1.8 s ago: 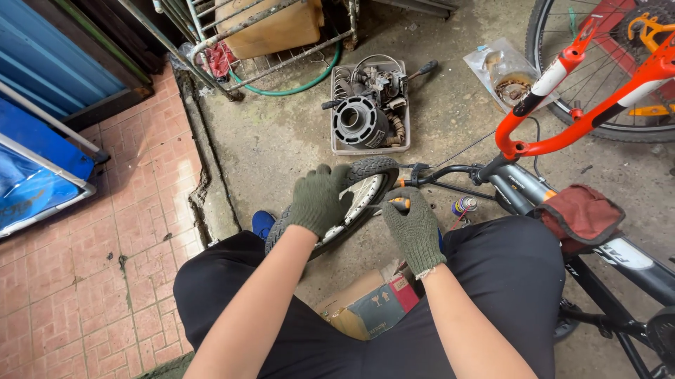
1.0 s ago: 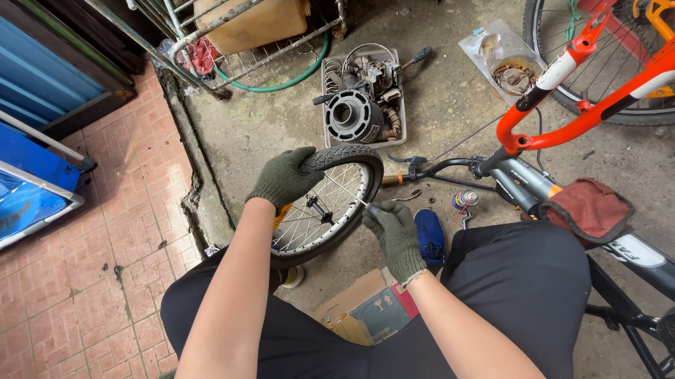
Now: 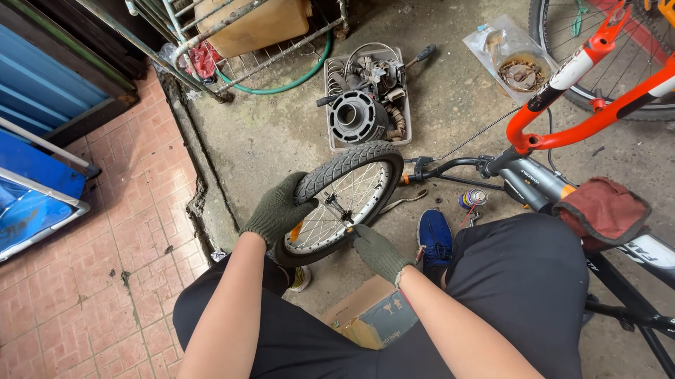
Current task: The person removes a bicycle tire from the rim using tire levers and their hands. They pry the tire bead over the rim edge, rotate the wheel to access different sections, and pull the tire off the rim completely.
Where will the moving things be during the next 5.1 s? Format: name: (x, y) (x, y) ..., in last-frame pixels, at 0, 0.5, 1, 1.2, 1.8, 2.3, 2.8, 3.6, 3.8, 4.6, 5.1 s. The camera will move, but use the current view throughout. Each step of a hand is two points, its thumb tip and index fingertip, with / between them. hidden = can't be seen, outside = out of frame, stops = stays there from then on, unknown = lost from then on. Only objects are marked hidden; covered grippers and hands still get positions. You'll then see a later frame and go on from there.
small bicycle wheel with black tire and white rim: (336, 207) (330, 197) (328, 194) (328, 195) (327, 195) (329, 194) (332, 197) (331, 202) (327, 207) (324, 203) (325, 202)
screwdriver with orange and grey handle: (344, 220) (324, 225) (328, 218) (328, 217) (332, 211) (335, 199) (355, 186) (353, 184) (348, 188) (359, 205) (342, 222)
left hand: (315, 208)/(309, 178) (299, 194)/(295, 163) (299, 192)/(298, 158) (299, 192)/(297, 159) (306, 190)/(300, 158) (306, 186)/(299, 160) (315, 192)/(309, 167) (335, 182)/(322, 167) (336, 189)/(328, 164) (316, 181)/(315, 168) (319, 182)/(316, 164)
right hand: (354, 235)/(355, 226) (328, 238)/(331, 227) (335, 230)/(331, 221) (335, 232)/(328, 221) (334, 226)/(333, 203) (349, 207)/(356, 186) (364, 182)/(377, 177) (341, 183)/(363, 170) (337, 189)/(354, 178) (368, 204)/(375, 203) (344, 226)/(349, 220)

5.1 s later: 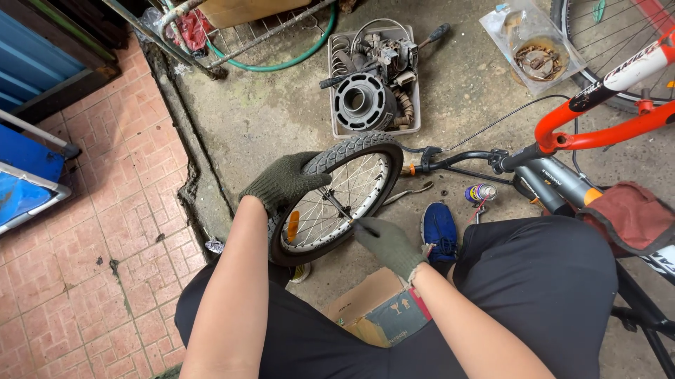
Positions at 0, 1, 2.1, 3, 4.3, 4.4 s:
screwdriver with orange and grey handle: (352, 221) (346, 209) (343, 207) (343, 213) (362, 211) (364, 209)
left hand: (329, 180)/(325, 159) (312, 181)/(313, 152) (312, 183)/(316, 152) (317, 187)/(323, 159) (339, 194)/(342, 155) (341, 194)/(343, 159)
right hand: (355, 227)/(359, 218) (356, 221)/(352, 213) (343, 221)/(345, 214) (347, 225)/(348, 217) (364, 224)/(364, 198) (367, 223)/(367, 199)

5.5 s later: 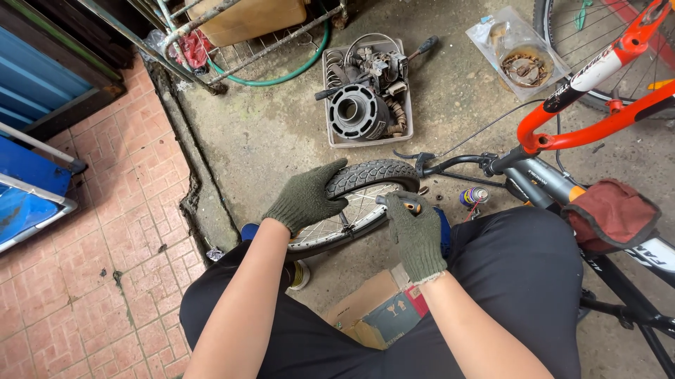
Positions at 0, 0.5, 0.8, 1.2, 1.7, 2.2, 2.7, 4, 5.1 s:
small bicycle wheel with black tire and white rim: (346, 210) (344, 209) (329, 209) (334, 212) (333, 206) (324, 204) (313, 204) (328, 243) (327, 231)
screwdriver with orange and grey handle: (382, 200) (379, 209) (460, 192) (448, 201) (417, 157) (388, 167) (387, 168) (428, 197) (367, 251)
left hand: (342, 203)/(343, 164) (335, 202)/(337, 168) (312, 198)/(308, 169) (327, 190)/(312, 175) (306, 187)/(314, 160) (328, 193)/(321, 164) (324, 184)/(314, 173) (342, 323)/(348, 283) (350, 286)/(347, 249)
right hand: (390, 205)/(392, 198) (381, 214)/(393, 208) (479, 193)/(481, 201) (433, 199)/(440, 198) (420, 171)/(422, 146) (382, 180)/(384, 157) (381, 196)/(383, 156) (419, 217)/(417, 203) (374, 286)/(360, 245)

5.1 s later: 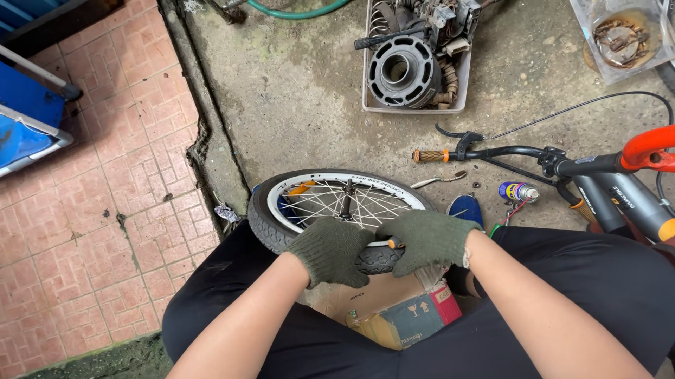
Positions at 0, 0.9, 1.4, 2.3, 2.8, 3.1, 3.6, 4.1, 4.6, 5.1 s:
small bicycle wheel with black tire and white rim: (346, 216) (349, 172) (351, 185) (370, 168) (380, 164) (373, 175) (346, 141) (296, 136) (339, 196) (360, 183)
screwdriver with orange and grey handle: (388, 243) (433, 168) (400, 180) (435, 158) (435, 163) (427, 197) (435, 203) (418, 192) (454, 179) (515, 107)
left hand: (367, 284)/(367, 240) (341, 183)/(339, 148) (345, 183)/(353, 150) (420, 244)/(408, 208) (366, 228)/(365, 244) (356, 226)/(370, 235) (289, 187)/(279, 191) (253, 153)/(220, 121) (316, 182)/(323, 146) (334, 164)/(351, 125)
right hand: (392, 285)/(380, 233) (412, 184)/(424, 131) (389, 198)/(390, 153) (414, 170)/(427, 142) (408, 171)/(432, 146) (393, 199)/(421, 177) (401, 202)/(422, 193) (389, 188)/(399, 184) (420, 183)/(431, 166) (505, 141)/(523, 96)

